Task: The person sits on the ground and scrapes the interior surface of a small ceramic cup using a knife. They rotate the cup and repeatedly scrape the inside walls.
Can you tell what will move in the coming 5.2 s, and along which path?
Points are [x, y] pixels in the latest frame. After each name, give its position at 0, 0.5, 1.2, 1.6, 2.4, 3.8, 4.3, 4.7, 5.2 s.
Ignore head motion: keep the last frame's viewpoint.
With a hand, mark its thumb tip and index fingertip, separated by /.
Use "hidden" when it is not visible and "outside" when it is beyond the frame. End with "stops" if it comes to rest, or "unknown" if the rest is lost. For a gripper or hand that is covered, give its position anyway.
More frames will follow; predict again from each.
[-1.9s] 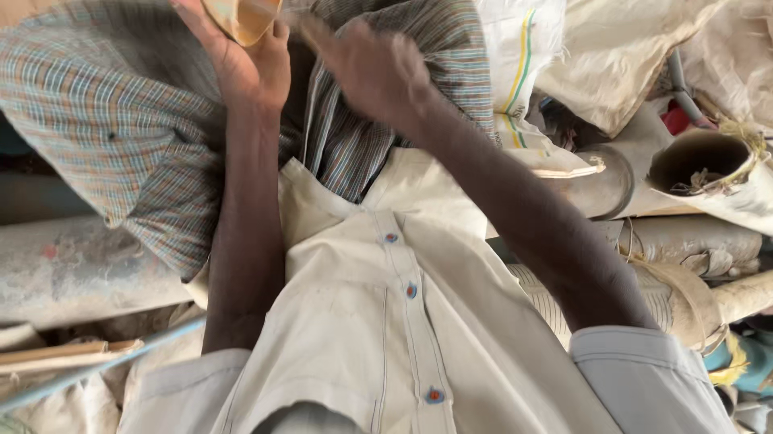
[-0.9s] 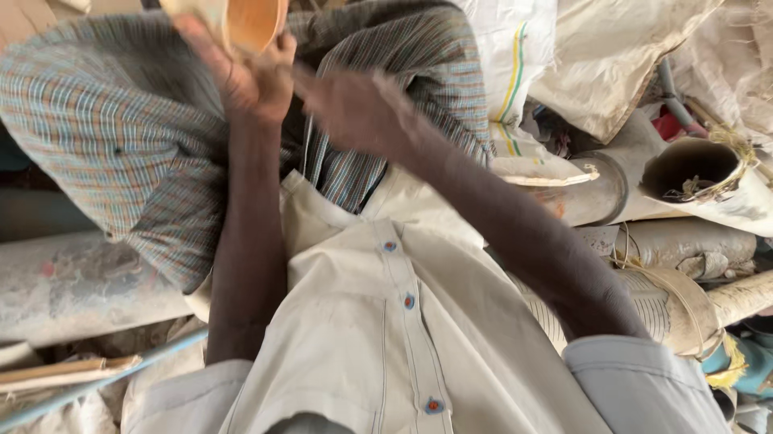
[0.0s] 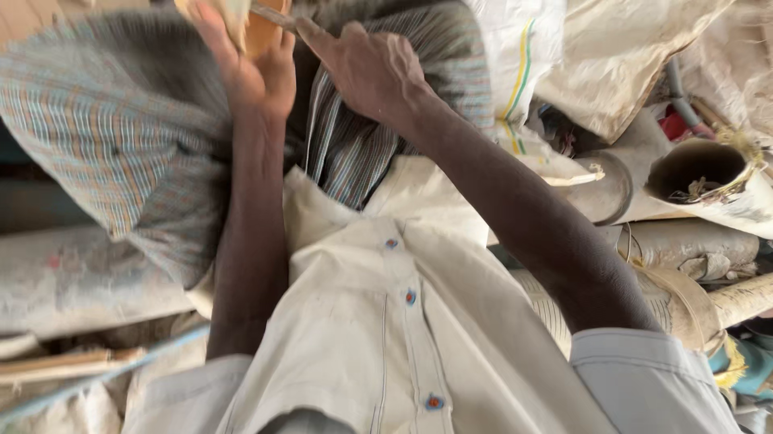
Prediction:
small cream cup with orange interior: [244, 18] [247, 24] [242, 15] [251, 16] [242, 14] [229, 24] [239, 29] [250, 33] [243, 27]
thin metal knife: [283, 20] [287, 19] [276, 4] [277, 2] [281, 6] [284, 79] [291, 44] [298, 47] [304, 26]
left hand: [195, 28]/outside [194, 30]/outside [195, 26]/outside [208, 31]/outside [190, 23]/outside [172, 28]/outside [186, 31]/outside [192, 34]/outside [196, 31]/outside
right hand: [327, 63]/[299, 18] [332, 64]/[301, 16] [328, 47]/outside [326, 47]/[287, 0] [318, 62]/[296, 16] [322, 87]/[303, 44] [332, 79]/[312, 36] [339, 83]/[314, 41] [351, 66]/[327, 30]

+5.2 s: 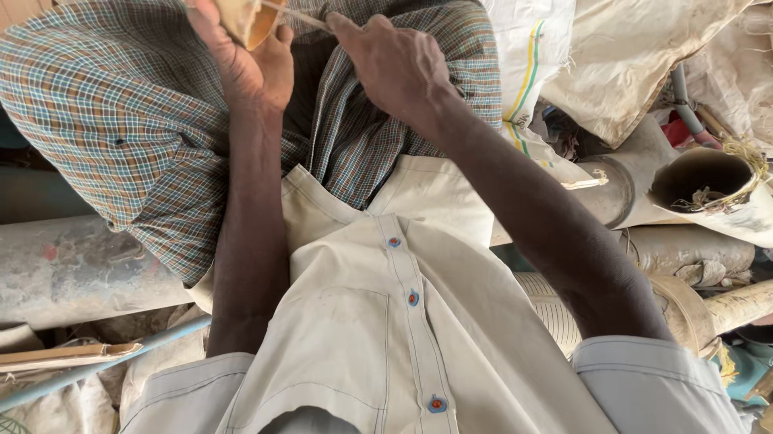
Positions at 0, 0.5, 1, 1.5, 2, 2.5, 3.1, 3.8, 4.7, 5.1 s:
small cream cup with orange interior: [246, 18] [228, 17] [218, 21] [221, 18] [226, 14] [215, 13] [223, 10] [219, 20] [242, 27] [236, 23]
thin metal knife: [309, 20] [300, 42] [282, 61] [286, 41] [292, 30] [282, 58] [276, 43] [274, 65] [279, 39] [279, 40]
left hand: [198, 21]/outside [171, 19]/outside [164, 30]/outside [168, 29]/outside [171, 31]/outside [165, 29]/outside [162, 18]/outside [163, 28]/outside [213, 24]/outside [179, 28]/outside
right hand: [356, 63]/[333, 24] [355, 66]/[331, 32] [342, 76]/[321, 44] [335, 78]/[311, 36] [344, 76]/[319, 38] [346, 86]/[319, 48] [344, 82]/[288, 38] [352, 98]/[297, 50] [348, 89]/[294, 39] [353, 91]/[294, 39]

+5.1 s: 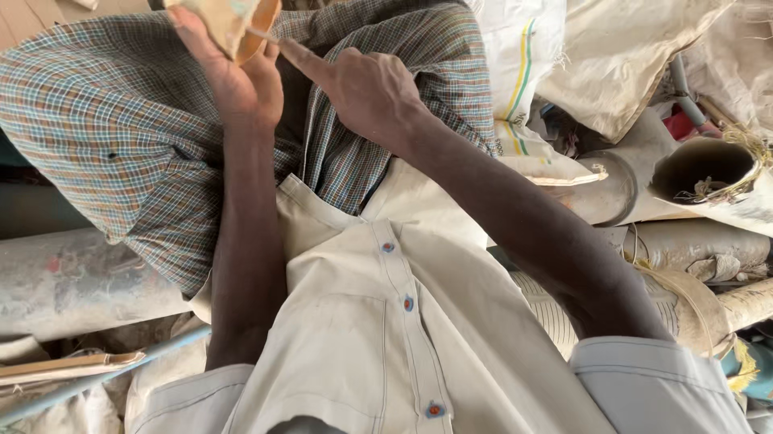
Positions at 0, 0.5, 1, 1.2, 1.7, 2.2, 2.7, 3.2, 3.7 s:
small cream cup with orange interior: [234, 24] [230, 12] [247, 12] [259, 13] [237, 16] [257, 22] [262, 11] [264, 14] [256, 8]
thin metal knife: [273, 39] [271, 50] [298, 49] [286, 29] [285, 62] [290, 44] [307, 21] [301, 19] [284, 61]
left hand: [178, 30]/outside [178, 22]/outside [182, 21]/outside [220, 25]/outside [186, 27]/outside [192, 26]/outside [204, 17]/outside [199, 16]/outside [205, 15]/outside
right hand: [348, 88]/[288, 37] [351, 84]/[294, 36] [353, 85]/[294, 36] [355, 80]/[301, 33] [358, 84]/[307, 41] [355, 85]/[308, 40] [358, 69]/[315, 23] [348, 72]/[317, 21] [337, 88]/[308, 39]

